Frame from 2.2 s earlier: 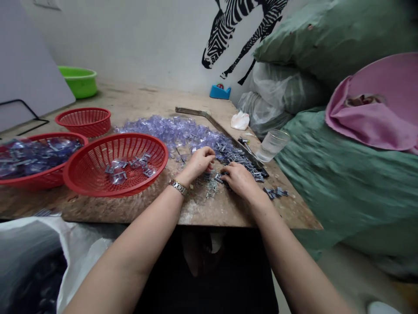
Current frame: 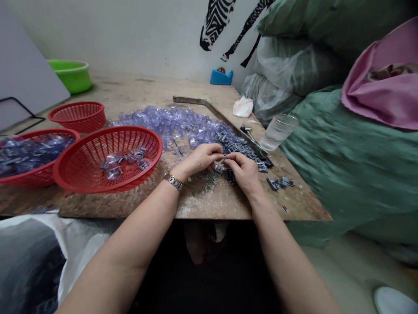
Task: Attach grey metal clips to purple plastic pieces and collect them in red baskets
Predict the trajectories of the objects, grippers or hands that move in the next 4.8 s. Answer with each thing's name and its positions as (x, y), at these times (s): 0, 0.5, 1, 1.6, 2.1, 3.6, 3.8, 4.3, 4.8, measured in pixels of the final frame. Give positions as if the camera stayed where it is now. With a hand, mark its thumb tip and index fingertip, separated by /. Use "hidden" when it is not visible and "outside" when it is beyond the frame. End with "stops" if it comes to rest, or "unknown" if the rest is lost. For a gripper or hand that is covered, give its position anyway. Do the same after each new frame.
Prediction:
grey metal clip: (223, 160) (230, 157) (230, 157) (228, 158) (228, 156) stops
left hand: (223, 156)/(222, 160) (203, 154)/(202, 154) (201, 152)/(201, 153) (210, 157)/(210, 159) (221, 151)/(222, 153) (230, 151)/(221, 153) (233, 153)/(222, 154) (227, 149)/(221, 152) (226, 149)/(219, 152)
right hand: (226, 160)/(223, 160) (233, 156)/(233, 158) (232, 156)/(232, 158) (230, 157)/(230, 160) (228, 157)/(231, 158) (233, 155)/(234, 157) stops

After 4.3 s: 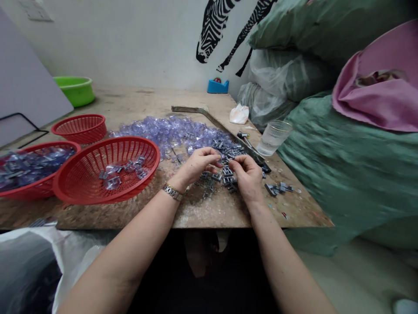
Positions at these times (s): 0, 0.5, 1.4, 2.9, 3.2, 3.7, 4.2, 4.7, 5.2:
left hand: (223, 157)/(218, 160) (222, 156)/(216, 159) (222, 160)/(218, 163) (224, 161)/(221, 166) (225, 161)/(222, 166) (228, 164)/(221, 169) (227, 162)/(223, 166) (227, 164)/(223, 168) (148, 138)/(150, 140)
right hand: (230, 161)/(232, 164) (229, 161)/(231, 164) (228, 163)/(230, 167) (224, 164)/(222, 159) (226, 165)/(224, 161) (225, 166)/(228, 166) (227, 164)/(231, 162) (229, 164)/(230, 164) (222, 165)/(220, 164)

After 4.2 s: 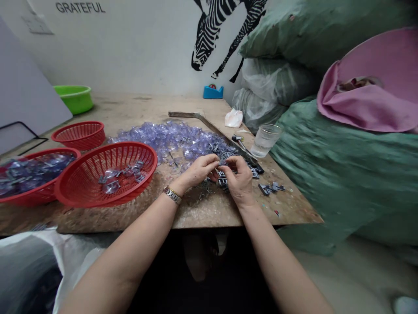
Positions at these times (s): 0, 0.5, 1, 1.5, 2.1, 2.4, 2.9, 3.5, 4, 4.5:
left hand: (221, 164)/(218, 168) (221, 165)/(218, 170) (146, 143)/(148, 144) (187, 165)/(189, 164) (199, 176)/(202, 178) (197, 171)/(199, 175) (204, 175)/(203, 180) (196, 167)/(197, 172) (190, 167)/(191, 164) (191, 165)/(193, 168)
right hand: (222, 165)/(225, 164) (223, 165)/(224, 166) (217, 167)/(215, 166) (204, 178)/(198, 176) (212, 171)/(206, 170) (211, 170)/(205, 170) (207, 173)/(202, 173) (209, 174)/(207, 177) (216, 169)/(211, 168) (215, 170)/(213, 173)

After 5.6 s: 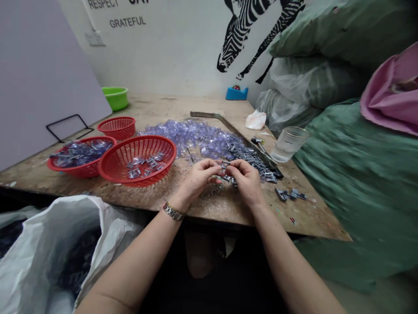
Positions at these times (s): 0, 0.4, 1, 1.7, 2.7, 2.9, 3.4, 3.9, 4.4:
grey metal clip: (225, 166) (231, 186) (230, 202) (234, 209) (235, 218) (235, 219) (236, 222) (234, 215) (234, 215)
translucent purple plastic piece: (221, 170) (216, 186) (217, 203) (226, 212) (233, 217) (234, 219) (235, 223) (233, 216) (232, 215)
left hand: (224, 168)/(217, 171) (217, 182)/(210, 186) (220, 197)/(215, 202) (228, 206)/(224, 213) (232, 215)/(227, 224) (234, 216)/(230, 224) (238, 222)/(229, 230) (234, 216)/(228, 221) (233, 215)/(233, 221)
right hand: (227, 168)/(228, 170) (234, 187)/(236, 188) (231, 205)/(234, 208) (237, 212)/(238, 219) (233, 224)/(233, 210) (233, 224)/(231, 212) (236, 226)/(233, 222) (234, 219)/(235, 211) (235, 219)/(236, 216)

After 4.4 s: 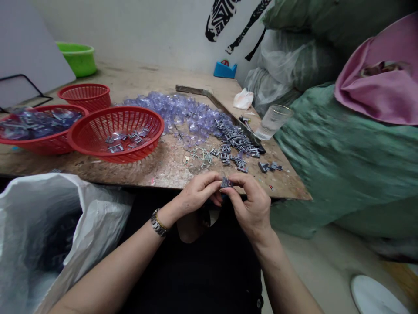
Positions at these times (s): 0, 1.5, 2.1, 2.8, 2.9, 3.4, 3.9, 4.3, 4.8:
grey metal clip: hidden (241, 168) (241, 173) (256, 175) (256, 175) (254, 173) (244, 173) (240, 174) (237, 175)
translucent purple plastic piece: hidden hidden hidden hidden hidden (235, 154) (235, 170) (234, 177) (231, 179)
left hand: (225, 182)/(224, 189) (186, 133)/(185, 129) (239, 170)/(239, 174) (243, 153)/(241, 157) (242, 152)/(241, 156) (237, 152)/(235, 153) (238, 167)/(231, 169) (239, 172)/(232, 177) (235, 173)/(229, 180)
right hand: (227, 186)/(228, 183) (242, 168)/(241, 171) (244, 172)/(242, 175) (258, 175)/(257, 178) (259, 176)/(258, 179) (256, 175)/(255, 176) (246, 176)/(244, 177) (243, 177)/(242, 179) (240, 179)/(239, 183)

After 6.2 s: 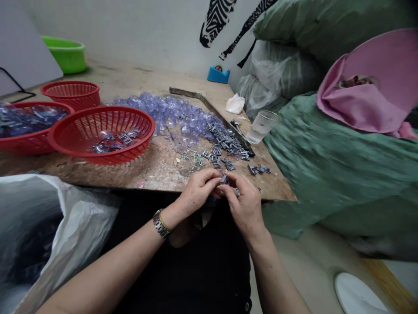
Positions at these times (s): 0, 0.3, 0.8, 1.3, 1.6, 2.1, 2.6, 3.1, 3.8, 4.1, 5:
grey metal clip: (225, 181) (224, 183) (227, 181) (226, 181) (227, 182) (227, 181) (220, 165) hidden hidden hidden hidden
translucent purple plastic piece: (223, 181) (224, 184) (226, 182) (225, 180) (226, 182) (227, 181) (217, 164) hidden hidden hidden hidden
grey metal clip: hidden hidden hidden hidden hidden hidden (255, 169) (255, 170) (226, 163) (228, 162) (227, 167)
left hand: (223, 179)/(223, 184) (225, 182)/(221, 189) (227, 184)/(221, 192) (224, 181)/(223, 187) (226, 183)/(222, 189) (226, 182)/(223, 186) (218, 168)/(214, 173) (111, 95)/(104, 96) (217, 165)/(222, 166) (216, 166)/(220, 167) (229, 164)/(221, 173)
right hand: (222, 183)/(221, 175) (224, 188)/(221, 183) (227, 185)/(224, 183) (225, 187)/(228, 181) (226, 187)/(228, 185) (228, 184)/(229, 183) (230, 183)/(230, 173) (256, 176)/(254, 174) (226, 166)/(230, 166) (232, 165)/(229, 162) (231, 171)/(224, 164)

